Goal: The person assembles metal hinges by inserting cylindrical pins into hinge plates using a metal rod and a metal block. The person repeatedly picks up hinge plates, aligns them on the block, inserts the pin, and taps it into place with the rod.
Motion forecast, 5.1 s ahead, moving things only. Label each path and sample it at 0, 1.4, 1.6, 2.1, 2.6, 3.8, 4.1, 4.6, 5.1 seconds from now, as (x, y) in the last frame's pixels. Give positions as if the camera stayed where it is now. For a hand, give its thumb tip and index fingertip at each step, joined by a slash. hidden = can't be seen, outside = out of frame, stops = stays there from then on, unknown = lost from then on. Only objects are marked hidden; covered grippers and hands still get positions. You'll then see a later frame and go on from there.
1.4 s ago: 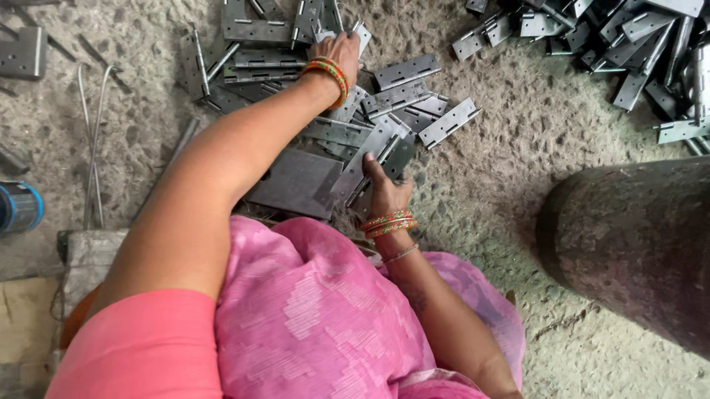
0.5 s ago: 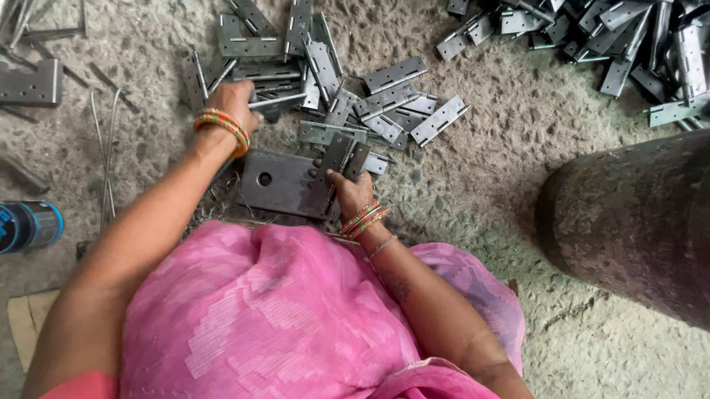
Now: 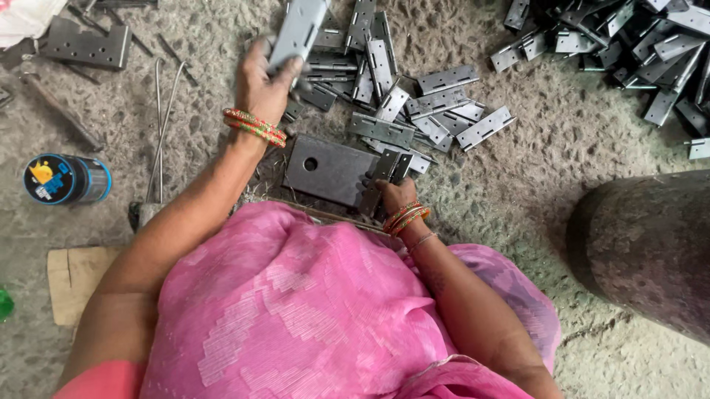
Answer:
stack of metal hinges: (386, 175) (382, 163) (383, 172) (400, 159) (392, 180) (403, 149) (406, 150) (413, 140) (413, 138)
steel hinge: (297, 33) (352, 147) (377, 148) hidden hidden hidden hidden hidden hidden
steel hinge: hidden hidden hidden hidden hidden (301, 4) (330, 124) (393, 134) (397, 128)
left hand: (295, 61)/(286, 42) (344, 154)/(342, 142) (370, 187)/(356, 158) (306, 122)/(298, 116) (326, 72)/(320, 62) (315, 52)/(281, 32) (319, 150)/(316, 132) (388, 162)/(375, 144) (389, 144)/(374, 137)
right hand: (377, 181)/(372, 174) (379, 151)/(376, 151) (409, 143)/(380, 142) (396, 151)/(388, 147) (383, 176)/(382, 164) (394, 138)/(389, 136) (396, 141)/(389, 143) (401, 120)/(393, 131) (400, 122)/(401, 126)

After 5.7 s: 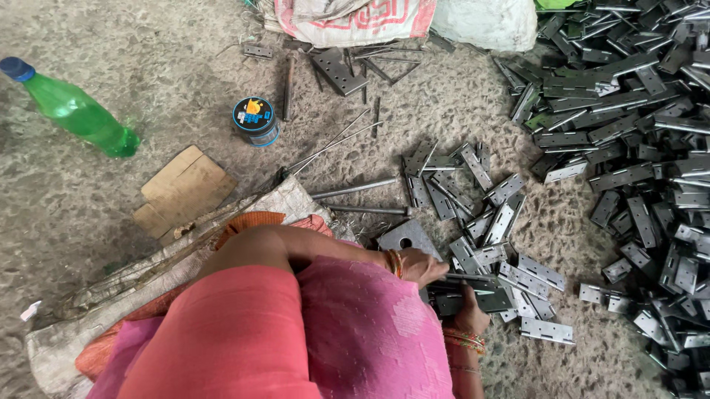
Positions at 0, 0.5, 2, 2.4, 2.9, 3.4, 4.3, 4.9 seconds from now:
stack of metal hinges: (473, 298) (457, 286) (445, 287) (445, 287) (408, 269) (407, 266) (412, 272) (418, 272)
thick metal rod: (355, 188) (355, 188) (358, 191) (351, 195) (381, 170) (426, 267) (431, 269) (431, 273)
steel hinge: (464, 278) (446, 267) hidden hidden hidden hidden hidden hidden
left hand: (439, 278)/(438, 270) (423, 268)/(426, 264) (345, 202)/(346, 193) (334, 184)/(333, 182) (363, 183)/(351, 179) (384, 262)/(394, 248) (397, 265)/(392, 263) (393, 278)/(394, 267)
right hand: (465, 284)/(466, 283) (452, 287)/(459, 281) (428, 281)/(442, 273) (423, 282)/(436, 272) (397, 270)/(411, 253) (396, 260)/(409, 250) (402, 264)/(411, 257) (402, 266)/(414, 257)

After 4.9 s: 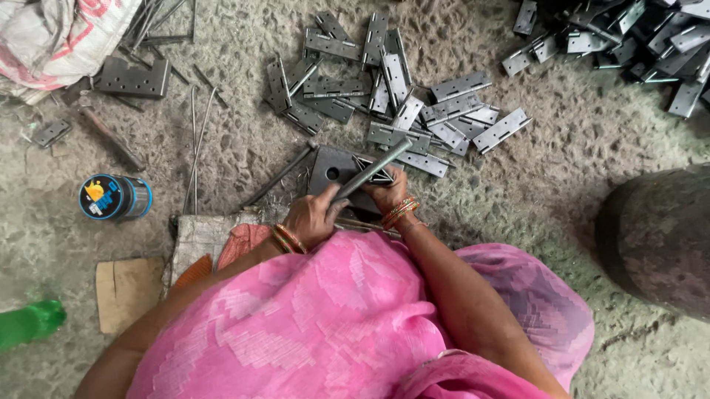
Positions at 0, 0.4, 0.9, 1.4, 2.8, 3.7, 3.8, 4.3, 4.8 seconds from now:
stack of metal hinges: (374, 172) (376, 171) (371, 175) (413, 170) hidden outside outside outside hidden
thick metal rod: (368, 173) (194, 66) (332, 154) (245, 158) (257, 166) stops
steel hinge: (397, 137) (397, 137) (397, 137) (397, 137) (397, 137) (365, 135) (332, 137) (309, 123) (331, 157)
left hand: (350, 201)/(346, 191) (246, 134)/(252, 109) (307, 188)/(299, 177) (249, 179)/(233, 179) (320, 151)/(324, 137) (352, 146)/(350, 129) (319, 139)/(317, 115) (297, 124)/(288, 123) (322, 181)/(312, 170)
right hand: (355, 181)/(357, 165) (356, 177)/(360, 161) (352, 179)/(359, 163) (396, 175)/(403, 164) (470, 158)/(478, 143) (417, 158)/(422, 146) (414, 154)/(418, 143) (367, 183)/(371, 173) (378, 195)/(375, 187)

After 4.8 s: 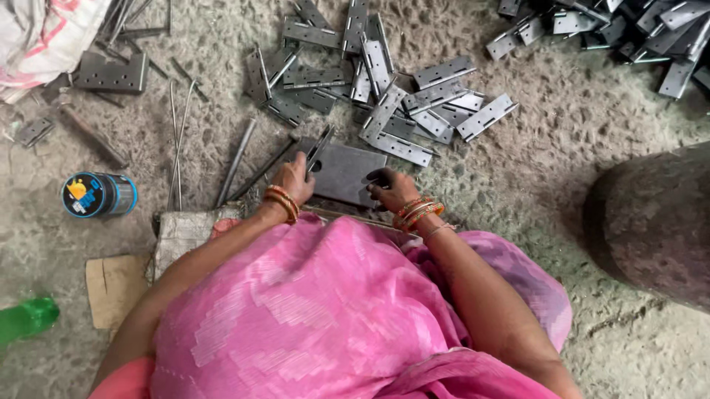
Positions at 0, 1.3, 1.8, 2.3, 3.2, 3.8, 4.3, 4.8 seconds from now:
steel hinge: (318, 149) (358, 150) (322, 130) (356, 130) (417, 134) (460, 135) (457, 162) (456, 173)
steel hinge: (383, 112) (383, 112) (383, 112) (383, 112) (383, 112) (383, 112) (385, 113) (340, 95)
left hand: (313, 173)/(302, 162) (352, 160)/(358, 157) (312, 145)/(305, 141) (346, 148)/(352, 144) (386, 149)/(376, 146) (362, 130)/(353, 127) (369, 148)/(366, 111) (343, 110)/(343, 99)
right hand: (368, 186)/(366, 178) (385, 148)/(381, 150) (412, 145)/(407, 145) (405, 144)/(391, 148) (409, 137)/(402, 138) (469, 131)/(461, 129) (461, 153)/(465, 151) (474, 164)/(475, 166)

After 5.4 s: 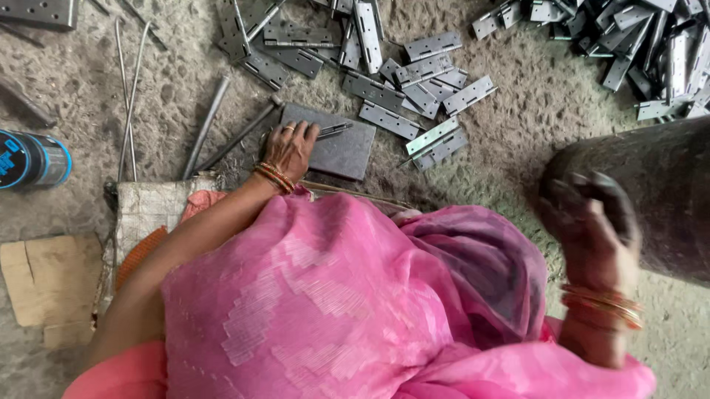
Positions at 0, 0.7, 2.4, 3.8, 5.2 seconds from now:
steel hinge: (322, 132) (384, 141) (421, 153) (419, 138) (419, 138)
steel hinge: (300, 35) (300, 35) (295, 52) (376, 140) (420, 154)
dark steel hinge: (373, 90) (373, 90) (373, 90) (373, 90) (376, 104)
left hand: (305, 141)/(316, 120) (364, 150)/(357, 146) (286, 55)/(287, 47) (350, 156)/(348, 134) (352, 109)/(373, 91)
right hand: (594, 204)/(598, 180) (385, 143)/(380, 143) (439, 153)/(447, 143) (364, 140)/(361, 140) (432, 151)/(440, 149)

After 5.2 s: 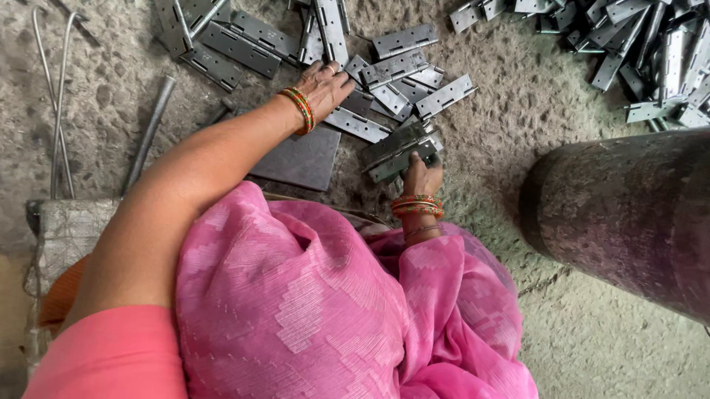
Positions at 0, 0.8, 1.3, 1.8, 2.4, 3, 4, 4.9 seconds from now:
dark steel hinge: (353, 98) (287, 65) (279, 129) (337, 142) (324, 145) (415, 144) (385, 125) (385, 125)
shiny steel hinge: (358, 125) (358, 125) (358, 125) (358, 125) (358, 125) (372, 126) (265, 57) (312, 122)
left hand: (330, 101)/(352, 82) (290, 73)/(287, 64) (264, 127)/(266, 121) (313, 153)/(313, 139) (304, 132)/(310, 136) (354, 136)/(366, 118) (252, 35)/(274, 49) (301, 142)/(293, 138)
right hand: (415, 147)/(424, 144) (362, 142)/(367, 126) (339, 154)/(339, 138) (332, 144)/(329, 143) (337, 148)/(333, 146) (434, 144)/(433, 139) (404, 129)/(416, 109) (333, 111)/(330, 114)

